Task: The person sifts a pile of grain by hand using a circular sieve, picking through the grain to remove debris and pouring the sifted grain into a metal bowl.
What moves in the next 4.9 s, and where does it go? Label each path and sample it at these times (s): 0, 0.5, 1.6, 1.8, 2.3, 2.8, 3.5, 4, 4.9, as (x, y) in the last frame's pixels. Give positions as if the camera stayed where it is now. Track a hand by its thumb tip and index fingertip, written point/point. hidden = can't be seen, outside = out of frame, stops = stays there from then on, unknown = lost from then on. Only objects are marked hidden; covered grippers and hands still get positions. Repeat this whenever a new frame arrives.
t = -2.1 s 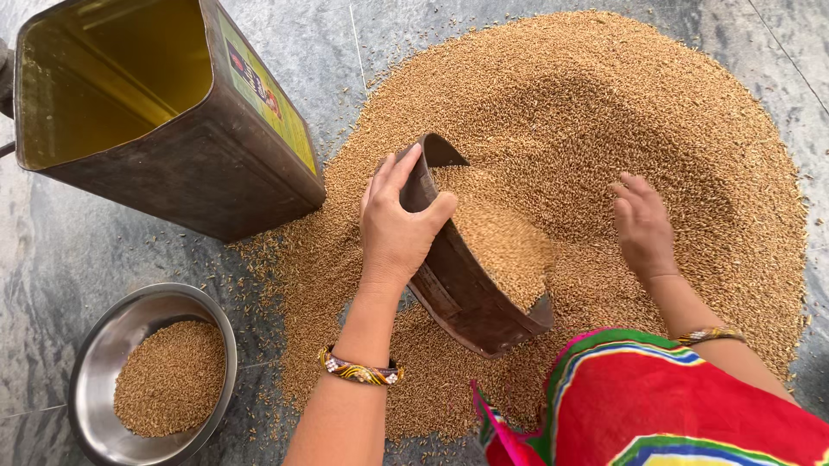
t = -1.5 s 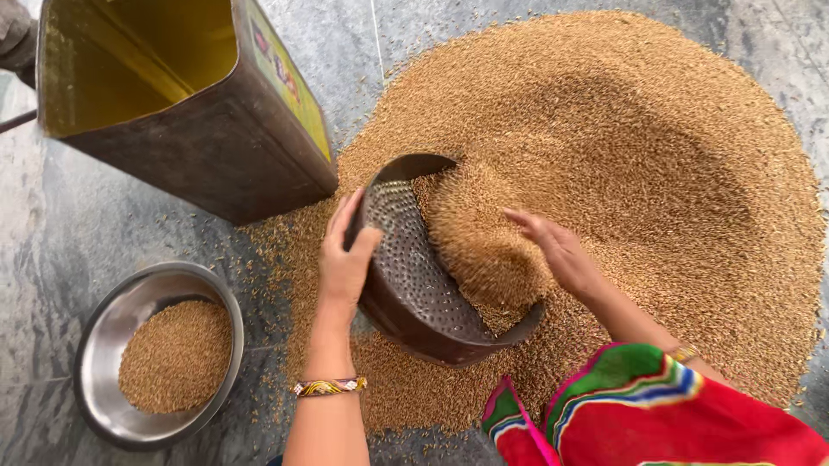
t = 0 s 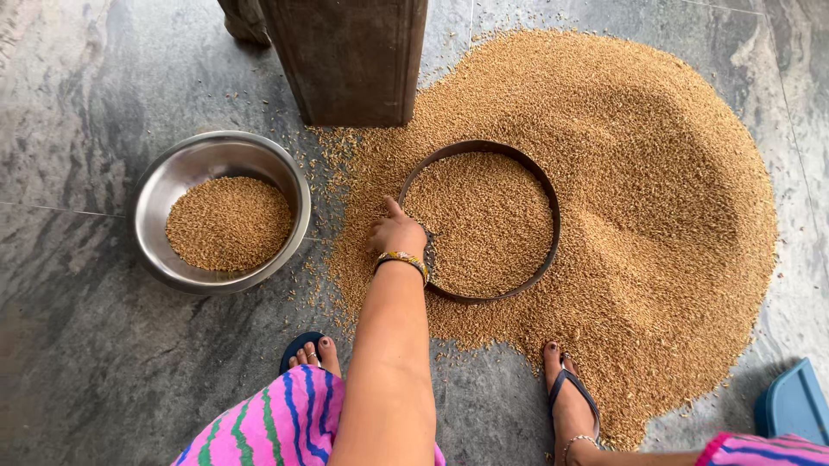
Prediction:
round metal sieve: (477, 221) (492, 220) (453, 221) (453, 220) (451, 221) (465, 233) stops
left hand: (408, 224)/(384, 191) (431, 218)/(431, 178) (384, 244)/(361, 204) (379, 246)/(356, 198) (389, 247)/(380, 198) (456, 289)/(453, 272) (598, 324)/(573, 310) (611, 325)/(591, 336) (611, 326)/(594, 326)
right hand: (693, 293)/(705, 298) (568, 223)/(586, 239) (521, 219)/(531, 217) (522, 227)/(532, 227) (552, 257)/(563, 247) (674, 377)/(674, 375) (608, 359)/(575, 366) outside/(647, 443) outside/(649, 447)

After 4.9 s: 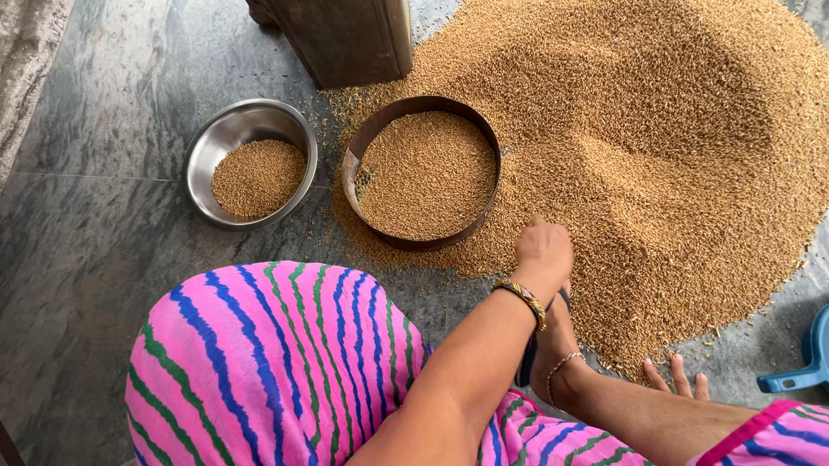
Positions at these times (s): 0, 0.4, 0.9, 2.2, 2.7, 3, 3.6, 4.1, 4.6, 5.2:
round metal sieve: (422, 172) (422, 172) (422, 172) (533, 114) (457, 166) (473, 152) (449, 164) (445, 163) (445, 163) (450, 175)
left hand: (568, 251)/(556, 255) (520, 274)/(520, 272) (384, 169)/(369, 155) (539, 44)/(519, 1) (395, 191)/(389, 180) (408, 184)/(395, 159) (381, 176)/(378, 173) (481, 144)/(483, 130) (565, 147)/(576, 150) (391, 164)/(372, 154)
right hand: (644, 423)/(640, 385) (632, 399)/(640, 376) (535, 202)/(546, 207) (577, 154)/(550, 177) (528, 147)/(531, 141) (553, 136)/(538, 143) (531, 134)/(520, 137) (618, 144)/(625, 140) (612, 141)/(600, 143) (517, 142)/(521, 138)

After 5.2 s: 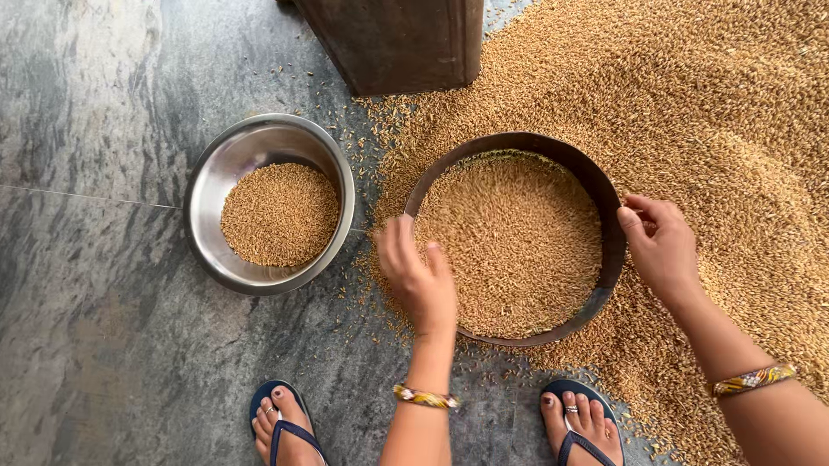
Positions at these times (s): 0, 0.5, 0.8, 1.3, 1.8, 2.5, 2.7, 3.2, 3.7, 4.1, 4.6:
round metal sieve: (513, 239) (522, 245) (527, 253) (525, 265) (515, 267) (566, 306) (601, 237) (623, 244) (625, 268) (541, 293) (525, 264)
left hand: (434, 242)/(406, 223) (406, 254)/(403, 238) (409, 251)/(411, 233) (393, 256)/(423, 233) (376, 251)/(403, 244) (433, 278)/(446, 256) (464, 209)/(468, 209) (486, 211)/(486, 202) (491, 240)/(484, 222) (413, 272)/(421, 256) (401, 242)/(399, 238)
right hand: (623, 212)/(628, 200) (632, 240)/(642, 197) (659, 213)/(621, 226) (678, 233)/(621, 233) (645, 223)/(611, 232) (698, 276)/(671, 256) (724, 197)/(692, 199) (754, 212)/(720, 206) (761, 241)/(720, 229) (664, 256)/(640, 251) (643, 222)/(616, 224)

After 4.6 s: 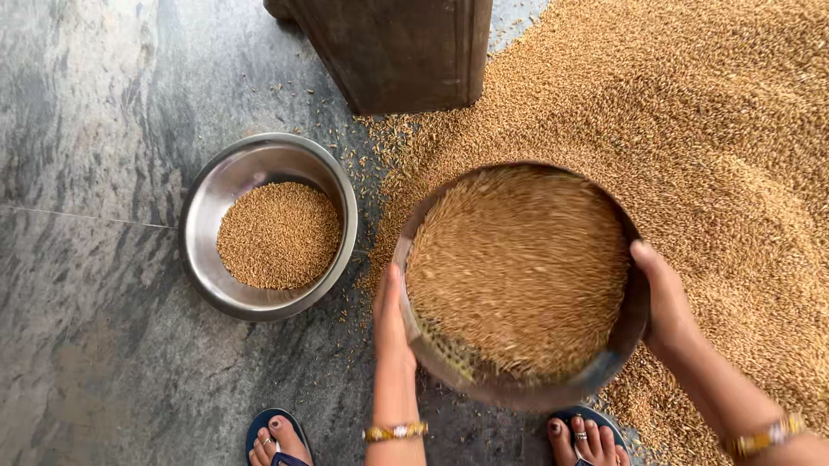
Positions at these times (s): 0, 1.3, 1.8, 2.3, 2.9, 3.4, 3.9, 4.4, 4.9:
round metal sieve: (521, 286) (577, 332) (517, 315) (507, 276) (498, 288) (536, 245) (590, 244) (623, 299) (575, 322)
left hand: (394, 264)/(393, 258) (450, 300)/(449, 280) (385, 286)/(400, 273) (378, 256)/(388, 249) (375, 274)/(378, 272) (409, 224)/(415, 230) (462, 221)/(463, 209) (488, 259)/(483, 242) (444, 289)/(442, 268)
right hand: (638, 246)/(611, 246) (711, 311)/(681, 299) (640, 289)/(618, 272) (624, 240)/(599, 234) (611, 249)/(602, 246) (654, 211)/(631, 225) (712, 210)/(687, 213) (757, 282)/(722, 279) (716, 302)/(691, 289)

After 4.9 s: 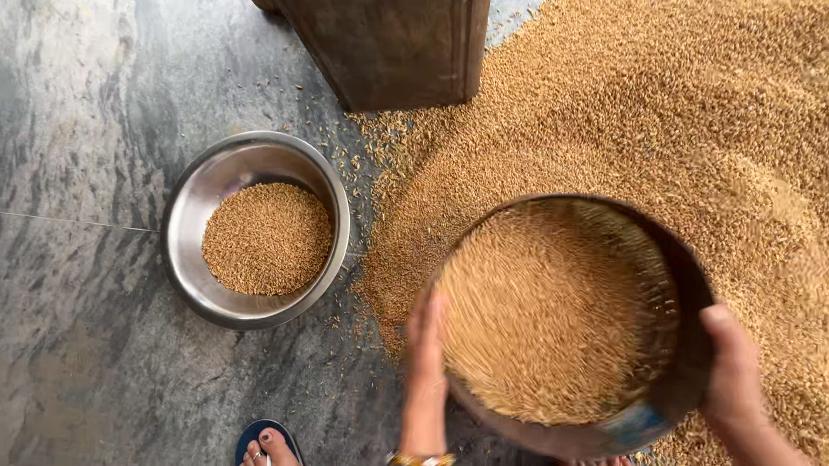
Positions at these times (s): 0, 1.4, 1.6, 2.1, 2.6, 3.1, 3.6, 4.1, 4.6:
round metal sieve: (574, 326) (653, 324) (496, 318) (538, 326) (563, 320) (631, 338) (653, 332) (614, 334) (578, 332)
left hand: (441, 294)/(438, 271) (486, 268)/(490, 256) (349, 276)/(381, 265) (393, 278)/(426, 261) (411, 281)/(440, 269) (466, 279)/(483, 267) (479, 277)/(500, 264) (446, 282)/(479, 270) (425, 277)/(455, 273)
right hand: (717, 306)/(690, 292) (747, 248)/(694, 256) (644, 269)/(607, 283) (689, 279)/(648, 290) (707, 265)/(661, 272) (755, 292)/(711, 293) (790, 283)/(748, 265) (706, 279)/(678, 260) (719, 294)/(683, 295)

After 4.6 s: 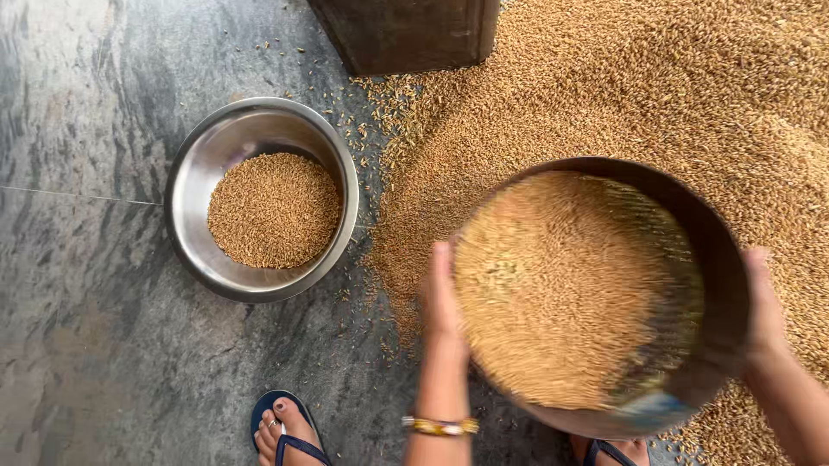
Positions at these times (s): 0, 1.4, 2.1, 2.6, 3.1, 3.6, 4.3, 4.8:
round metal sieve: (600, 296) (574, 290) (510, 295) (538, 291) (589, 295) (665, 308) (550, 295) (599, 303)
left hand: (436, 241)/(467, 236) (410, 242)/(456, 233) (366, 254)/(405, 245) (391, 247)/(418, 242) (430, 241)/(454, 236) (501, 244)/(505, 231) (407, 244)/(418, 246) (456, 250)/(469, 233)
right hand: (758, 255)/(713, 255) (738, 234)/(683, 235) (684, 241)/(632, 236) (692, 244)/(646, 252) (756, 244)/(696, 237) (776, 255)/(714, 251) (710, 252)/(663, 257) (753, 264)/(701, 253)

